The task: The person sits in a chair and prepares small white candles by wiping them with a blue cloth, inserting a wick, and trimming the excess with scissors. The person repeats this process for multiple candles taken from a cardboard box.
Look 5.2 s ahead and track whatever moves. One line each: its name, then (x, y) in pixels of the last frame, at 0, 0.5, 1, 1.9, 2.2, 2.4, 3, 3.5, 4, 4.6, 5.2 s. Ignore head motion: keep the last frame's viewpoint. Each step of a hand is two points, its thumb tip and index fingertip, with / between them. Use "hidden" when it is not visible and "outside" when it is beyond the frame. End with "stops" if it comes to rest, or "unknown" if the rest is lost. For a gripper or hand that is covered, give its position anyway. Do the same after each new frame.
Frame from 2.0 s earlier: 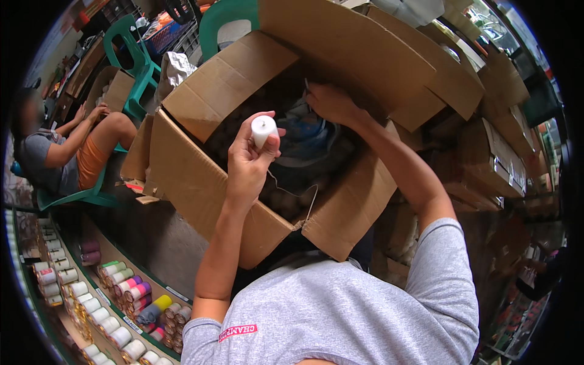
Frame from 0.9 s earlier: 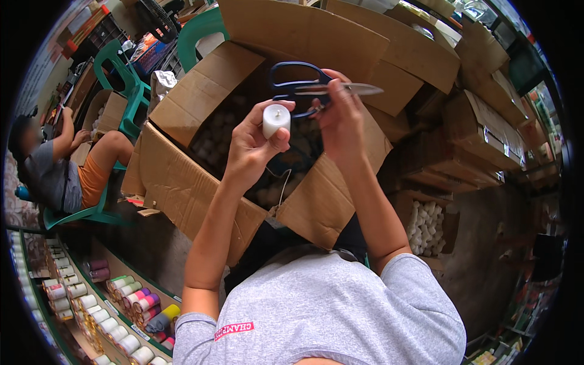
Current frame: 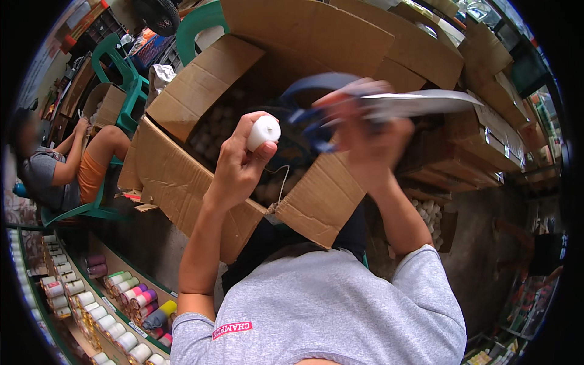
small white candle: (264, 132) (261, 136) (237, 119) (217, 99) (223, 101) (255, 109) (417, 204) hidden hidden hidden hidden
small white candle: hidden hidden hidden hidden hidden hidden hidden hidden hidden (251, 110) (243, 120)
blue-handled scissors: (356, 108) (356, 101) (322, 94) (269, 144) (288, 104) hidden hidden hidden hidden hidden hidden
blue patterned cloth: (290, 146) (290, 146) (290, 146) (290, 146) (290, 146) (290, 146) (290, 146) (290, 146) (290, 146) (290, 146) (285, 94)
long white wick string: (281, 167) (281, 169) (264, 165) (267, 162) (268, 161) (269, 163) (290, 158) (229, 155) (233, 157) (234, 163) (249, 161)
left hand: (278, 141)/(271, 122) (275, 143)/(267, 124) (237, 120)/(245, 102) (212, 109)/(220, 83) (220, 106)/(229, 90) (258, 116)/(254, 99) (293, 143)/(290, 140) (215, 120)/(209, 111) (227, 125)/(224, 112) (223, 110)/(235, 108) (253, 126)/(235, 105)
right hand: (350, 98)/(341, 101) (334, 94)/(329, 101) (304, 117)/(309, 117) (286, 134)/(260, 158) (279, 101)/(279, 128) (281, 106)/(299, 102) (423, 202)/(419, 199) (330, 103)/(320, 94) (288, 112)/(289, 110) (254, 103)/(258, 100) (298, 79)/(290, 81)

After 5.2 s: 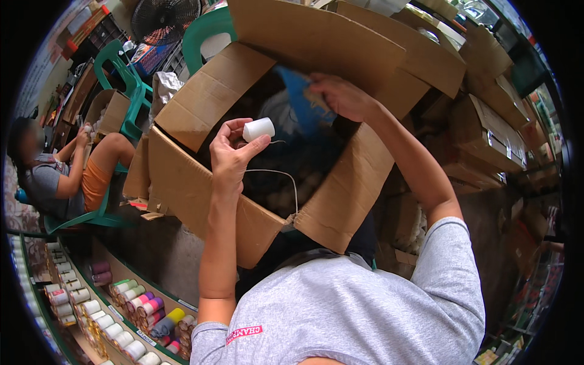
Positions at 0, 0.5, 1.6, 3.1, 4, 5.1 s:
small white candle: (258, 130) (268, 123) (279, 124) (254, 124) (268, 154) (277, 153)
blue patterned cloth: (304, 106) (309, 124) (323, 139) (316, 161) stops
long white wick string: (265, 171) (271, 166) (291, 165) (296, 169) (313, 172) (299, 189)
left hand: (268, 136)/(250, 115) (266, 119)/(265, 108) (270, 112)/(278, 110) (231, 120)/(263, 124) (243, 150)/(262, 138) (271, 156)/(263, 132)
right hand: (311, 89)/(303, 90) (307, 99)/(293, 103) (304, 125)/(294, 110) (281, 114)/(268, 119) (302, 151)/(302, 144) (297, 167)/(305, 146)

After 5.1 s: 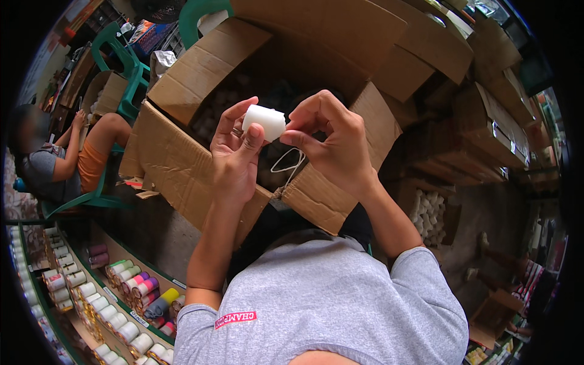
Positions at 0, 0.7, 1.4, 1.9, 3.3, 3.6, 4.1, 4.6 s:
small white candle: (265, 122) (277, 139) (281, 153) (280, 149) (280, 147) (286, 156) (241, 100) (205, 76)
long white wick string: (287, 161) (282, 153) (295, 152) (291, 153) (292, 157) (292, 166) (268, 148) (252, 151)
left hand: (258, 124)/(252, 100) (273, 134)/(269, 114) (282, 122)/(281, 121) (285, 125)/(279, 129) (273, 116)/(274, 116) (288, 121)/(285, 115) (221, 83)/(235, 71) (193, 77)/(209, 64)
right hand: (286, 137)/(295, 114) (303, 97)/(308, 93) (299, 127)/(299, 119) (291, 131)/(292, 126) (284, 133)/(288, 130) (291, 127)/(292, 126) (276, 120)/(279, 115) (279, 108)/(271, 101)

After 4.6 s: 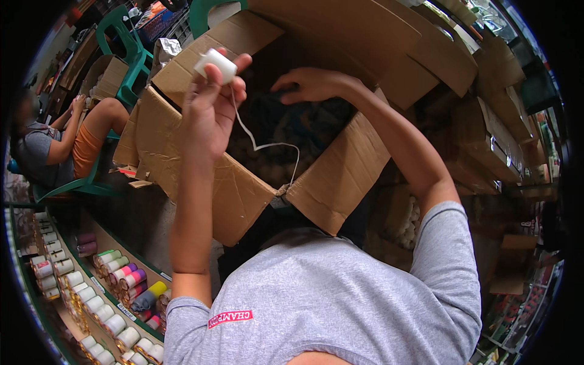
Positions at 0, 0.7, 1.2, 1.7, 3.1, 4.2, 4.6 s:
small white candle: (216, 68) (242, 95) (252, 105) (267, 116) (284, 127) stops
blue-handled scissors: hidden hidden (316, 100) (331, 92) (354, 99) (311, 96) (306, 102)
long white wick string: (258, 147) (270, 145) (275, 146) (282, 148) (304, 154) stops
left hand: (205, 67)/(220, 55) (240, 96)/(255, 84) (238, 95)/(265, 101) (258, 106)/(279, 114) (295, 135)/(289, 111) (298, 142)/(289, 112) (298, 143)/(290, 118)
right hand: (283, 106)/(276, 99) (310, 114)/(304, 105) (322, 114)/(303, 97) (333, 105)/(315, 85) (333, 114)/(350, 73) (311, 123)/(306, 85) (310, 130)/(305, 90)

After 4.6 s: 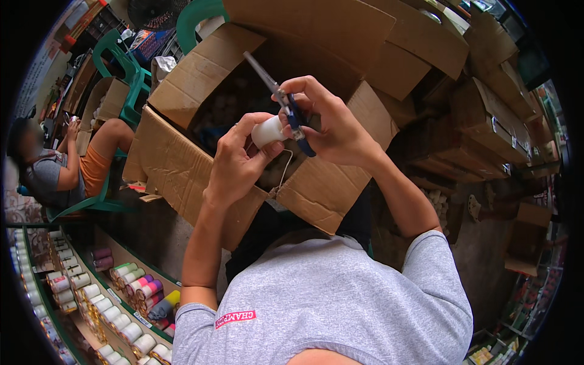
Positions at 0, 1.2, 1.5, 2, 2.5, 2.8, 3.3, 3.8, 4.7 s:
small white candle: (268, 132) (264, 120) (269, 123) (267, 124) (261, 123) (262, 118) (216, 70) (221, 87) hidden
blue-handled scissors: (286, 104) (305, 95) (319, 96) (385, 89) (386, 88) (366, 88) (273, 135) (282, 86) (300, 113)
long white wick string: (289, 155) (284, 151) (286, 154) (283, 151) (281, 149) (284, 149) (243, 82) (265, 137) (259, 156)
left hand: (284, 145)/(274, 121) (276, 135)/(267, 107) (278, 132)/(274, 112) (276, 134)/(271, 112) (272, 135)/(267, 111) (274, 130)/(269, 105) (206, 80)/(215, 55) (216, 94)/(221, 79) (269, 108)/(270, 103)
right hand: (293, 131)/(283, 93) (298, 106)/(293, 75) (316, 124)/(316, 71) (334, 106)/(348, 63) (331, 112)/(329, 68) (314, 107)/(317, 63) (295, 116)/(247, 139) (265, 86)/(275, 97) (433, 203)/(438, 199)

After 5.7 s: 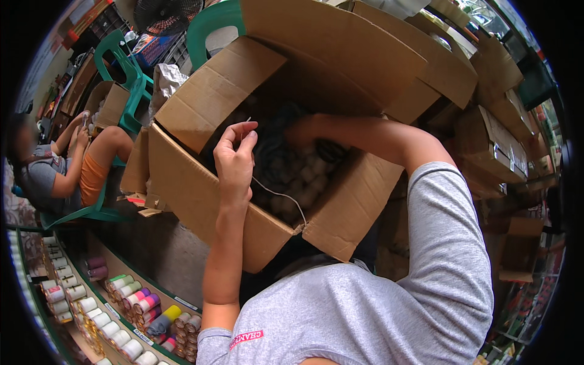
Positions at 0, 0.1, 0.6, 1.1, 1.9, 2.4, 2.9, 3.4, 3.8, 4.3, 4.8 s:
small white candle: hidden (281, 143) (263, 149) (252, 126) (289, 134) (319, 121) (316, 138) (313, 134) (303, 115) (248, 107) (269, 115)
blue patterned cloth: (274, 146) (274, 146) (278, 149) (321, 98) (320, 147) (335, 156) (336, 170) (343, 160) (335, 144) (316, 159) (316, 159)
long white wick string: (269, 190) (268, 198) (274, 190) (277, 183) (302, 188) (307, 206) (313, 196) (305, 200) (313, 179) (293, 133) (307, 120)
left hand: (253, 133)/(254, 124) (261, 135)/(257, 126) (255, 134)/(255, 131) (233, 124)/(256, 125) (279, 144)/(277, 124) (311, 167)/(308, 130) (326, 160)/(318, 117) (312, 154)/(315, 115) (289, 115)/(306, 107) (224, 103)/(262, 102) (243, 97)/(281, 103)
right hand: (296, 151)/(291, 145) (278, 143)/(278, 140) (282, 139)/(274, 132) (348, 70)/(315, 61) (325, 108)/(308, 112) (347, 105)/(304, 112) (327, 118)/(311, 121) (331, 118)/(309, 108) (327, 106)/(326, 95) (305, 143)/(299, 127) (319, 129)/(316, 125)

